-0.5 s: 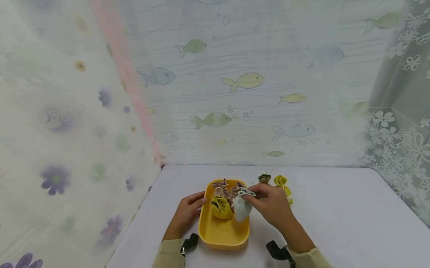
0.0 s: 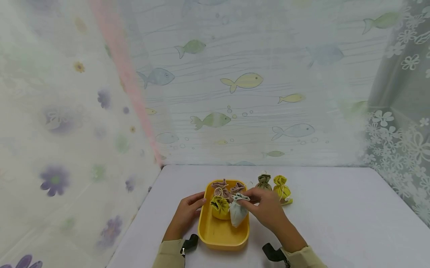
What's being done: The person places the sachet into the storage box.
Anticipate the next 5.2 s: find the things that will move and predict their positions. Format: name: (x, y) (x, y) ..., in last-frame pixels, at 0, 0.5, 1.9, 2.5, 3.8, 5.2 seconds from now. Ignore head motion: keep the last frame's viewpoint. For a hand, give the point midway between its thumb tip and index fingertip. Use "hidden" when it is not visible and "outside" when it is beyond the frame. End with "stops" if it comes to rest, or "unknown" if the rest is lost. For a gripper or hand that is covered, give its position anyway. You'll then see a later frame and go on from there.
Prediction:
olive green drawstring sachet: (263, 185) (263, 185) (263, 185) (263, 185) (262, 192) (260, 197)
right hand: (237, 200) (237, 203) (235, 203) (245, 194) (259, 191) (262, 189)

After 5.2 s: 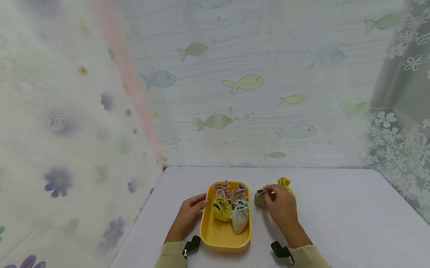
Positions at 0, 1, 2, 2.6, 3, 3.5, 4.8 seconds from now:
olive green drawstring sachet: (261, 197) (260, 193) (255, 196) (247, 203) (237, 209) (229, 217) (218, 228)
right hand: (264, 190) (266, 184) (260, 184) (250, 190) (240, 197) (230, 205) (217, 218)

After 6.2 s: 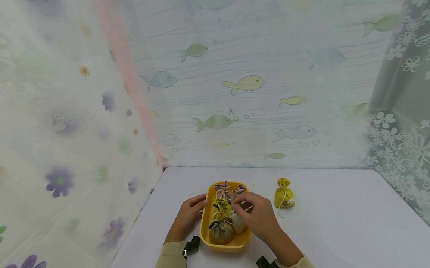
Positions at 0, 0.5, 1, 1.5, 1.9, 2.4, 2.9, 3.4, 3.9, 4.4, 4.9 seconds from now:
yellow drawstring sachet: (284, 194) (284, 194) (284, 194) (284, 190) (283, 191) (283, 191) (283, 197) (281, 200) (277, 201) (275, 200) (272, 199)
right hand: (231, 204) (249, 192) (266, 189) (273, 186) (279, 183) (278, 184) (281, 185) (280, 185) (276, 186) (272, 184) (270, 183)

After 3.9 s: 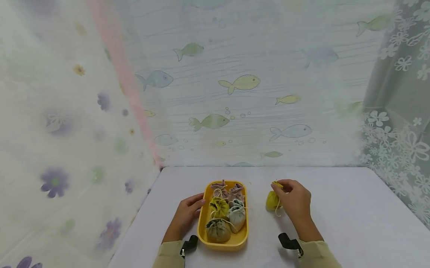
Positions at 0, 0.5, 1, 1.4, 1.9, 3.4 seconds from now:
yellow drawstring sachet: (273, 199) (271, 197) (268, 196) (260, 201) (249, 211) (234, 231)
right hand: (273, 184) (269, 182) (267, 181) (258, 184) (244, 194) (229, 216)

